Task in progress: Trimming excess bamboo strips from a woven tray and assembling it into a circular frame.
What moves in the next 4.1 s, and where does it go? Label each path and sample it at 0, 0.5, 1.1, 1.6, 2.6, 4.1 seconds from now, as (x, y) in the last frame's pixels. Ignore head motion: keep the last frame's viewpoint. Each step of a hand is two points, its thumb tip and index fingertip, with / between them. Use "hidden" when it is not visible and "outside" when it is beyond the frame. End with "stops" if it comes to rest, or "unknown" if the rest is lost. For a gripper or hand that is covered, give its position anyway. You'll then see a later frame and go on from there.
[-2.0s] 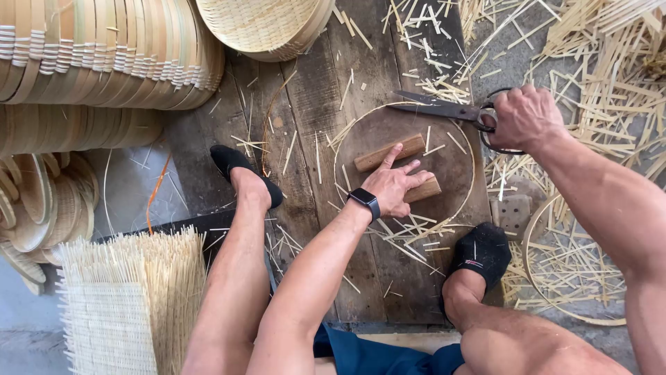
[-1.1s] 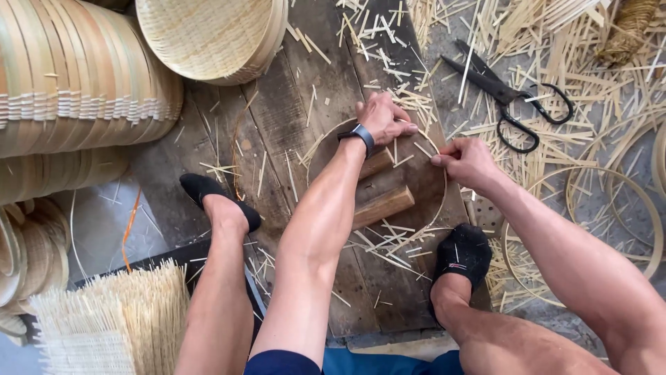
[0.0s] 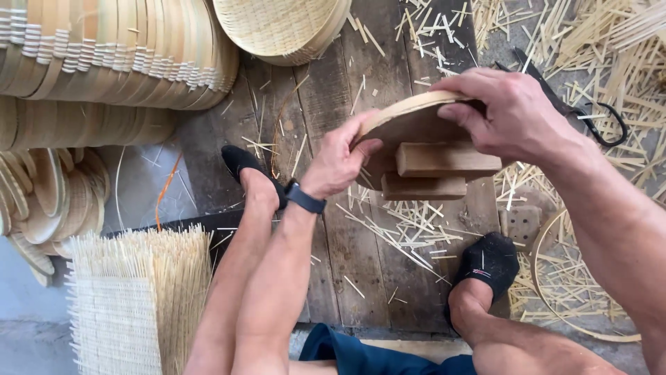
round wooden mold with two handles: (432, 146) (443, 149) (440, 133) (434, 114) (444, 109) (448, 112)
round woven bamboo tray: (421, 109) (433, 119) (440, 133) (434, 114) (438, 80) (439, 75)
left hand: (383, 141)/(377, 104) (393, 182)/(378, 132) (388, 173)/(384, 161) (405, 180)/(404, 179) (378, 97)/(386, 75) (359, 124)/(367, 101)
right hand: (441, 112)/(433, 87) (474, 111)/(473, 91) (498, 125)/(502, 121) (476, 168)/(472, 174) (407, 135)/(414, 115) (411, 140)/(426, 119)

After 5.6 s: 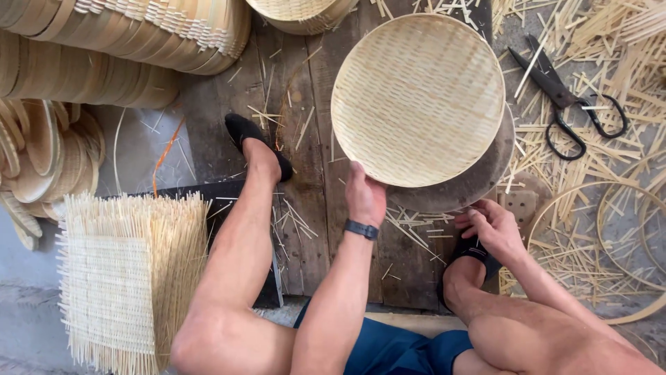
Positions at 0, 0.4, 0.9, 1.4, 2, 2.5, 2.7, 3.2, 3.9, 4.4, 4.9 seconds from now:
round wooden mold with two handles: (463, 182) (455, 194) (457, 186) (442, 145) (442, 147) (427, 136) (404, 128) (417, 116) hidden hidden hidden
round woven bamboo tray: (418, 100) (436, 106) (439, 89) outside outside (291, 1) stops
square woven bamboo mat: (107, 286) (107, 286) (107, 286) (107, 286) (107, 286) (107, 286) (99, 288) (23, 302) (420, 135) (416, 131) (422, 131)
left hand: (352, 161)/(362, 145) (399, 184)/(388, 151) (404, 175)/(417, 161) (304, 10)/outside (298, 23)/(312, 8) (169, 215)/(118, 185) (164, 289)/(127, 286) (46, 280)/(52, 276) (348, 149)/(307, 135) (344, 153)/(342, 145) (405, 213)/(431, 165)
right hand: (472, 210)/(465, 202) (477, 204)/(468, 202) (478, 202)/(469, 204) (479, 206)/(470, 208) (479, 206)/(470, 208) (461, 181)/(449, 193) (419, 187)/(414, 202) (463, 181)/(465, 201) (483, 143)/(490, 129) (482, 140)/(491, 131) (487, 142)/(500, 133)

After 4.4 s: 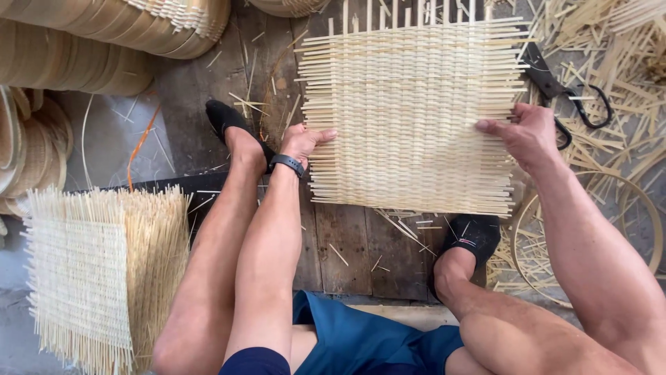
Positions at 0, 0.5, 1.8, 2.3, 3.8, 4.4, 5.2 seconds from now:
thin bamboo hoop: hidden hidden (531, 55) (483, 27) (443, 93) (447, 122) (432, 91)
left hand: (335, 133)/(332, 125) (396, 198)/(426, 149) (363, 57)/(391, 56) (329, 95)/(354, 78) (325, 105)/(354, 111) (327, 84)/(345, 105) (309, 75)/(329, 77)
right hand: (479, 124)/(488, 115) (484, 126)/(496, 117) outside (583, 84)/(566, 79) (567, 41)/(538, 51) (578, 31)/(547, 73) (554, 68)/(549, 39)

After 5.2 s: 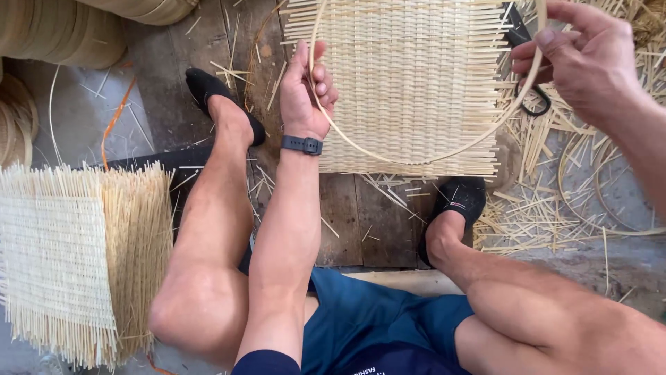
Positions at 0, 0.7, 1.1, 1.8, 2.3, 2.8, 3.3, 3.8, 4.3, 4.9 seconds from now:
square woven bamboo mat: (401, 78) (401, 78) (401, 78) (401, 78) (401, 78) (415, 77) (397, 77) (395, 84) (396, 89) (388, 89)
thin bamboo hoop: (427, 57) (395, 88) (397, 92) (400, 93) (395, 82) (415, 77) (405, 82) (398, 88) stops
left hand: (299, 45)/(321, 48) (320, 102)/(313, 93) (324, 103)/(321, 105) (325, 91)/(322, 99) (331, 68)/(317, 59) (384, 4)/(373, 15) outside outside/(373, 25) outside/(372, 10) (312, 44)/(319, 68)
right hand: (545, 28)/(538, 1) (471, 84)/(475, 75) (470, 80)/(475, 76) (472, 82)/(477, 76) (430, 103)/(454, 49) (377, 152)/(373, 111) (395, 50)/(398, 24) (436, 6)/(429, 10) outside (317, 41)/(361, 35)

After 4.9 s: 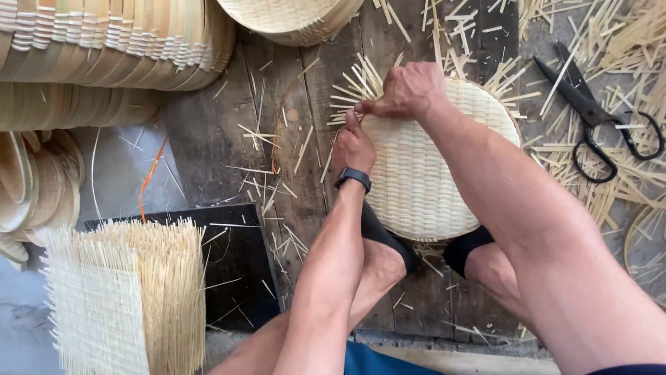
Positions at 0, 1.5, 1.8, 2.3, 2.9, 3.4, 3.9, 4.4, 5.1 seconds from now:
large black scissors: (592, 114) (592, 114) (592, 114) (594, 114) (576, 154) (562, 142) (531, 124) (525, 117) (551, 123)
round wooden mold with two handles: hidden (485, 135) (462, 145) (469, 155) (449, 152) (455, 160) (460, 164) (457, 166) (444, 160)
square woven bamboo mat: (429, 156) (485, 135) (464, 148) (470, 158) (449, 152) (455, 160) (460, 164) (457, 166) (444, 160)
left hand: (350, 108)/(355, 123) (358, 118)/(375, 113) (394, 118)/(366, 105) (466, 202)/(501, 128) (503, 158)/(430, 124) (500, 174)/(455, 121) (501, 190)/(467, 126) (478, 206)/(479, 136) (438, 204)/(489, 167)
right hand: (355, 107)/(402, 100) (628, 116)/(597, 121) (607, 134)/(578, 137) (601, 170)/(635, 132) (573, 178)/(610, 173) (574, 163)/(603, 163) (551, 143)/(598, 122) (552, 143)/(583, 121) (576, 146)/(591, 147)

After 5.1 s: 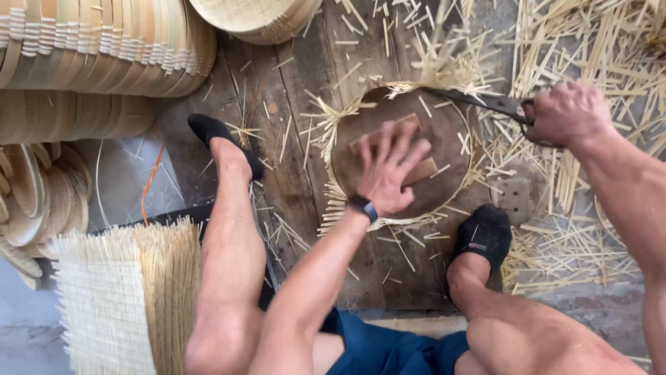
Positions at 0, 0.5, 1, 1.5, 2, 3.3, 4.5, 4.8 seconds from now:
large black scissors: (504, 105) (490, 104) (468, 104) (497, 118) (485, 111) (500, 118) (482, 118) (494, 109)
left hand: (399, 195)/(435, 153) (409, 196)/(402, 129) (435, 181)/(383, 123) (423, 193)/(390, 125) (420, 207)/(405, 129) (447, 184)/(400, 119) (424, 190)/(425, 139) (410, 194)/(430, 152)
right hand: (526, 123)/(543, 123) (511, 111)/(531, 116) (489, 118)/(522, 98) (504, 135)/(524, 142) (502, 119)/(535, 116) (525, 131)/(544, 124) (499, 140)/(531, 112) (529, 129)/(542, 130)

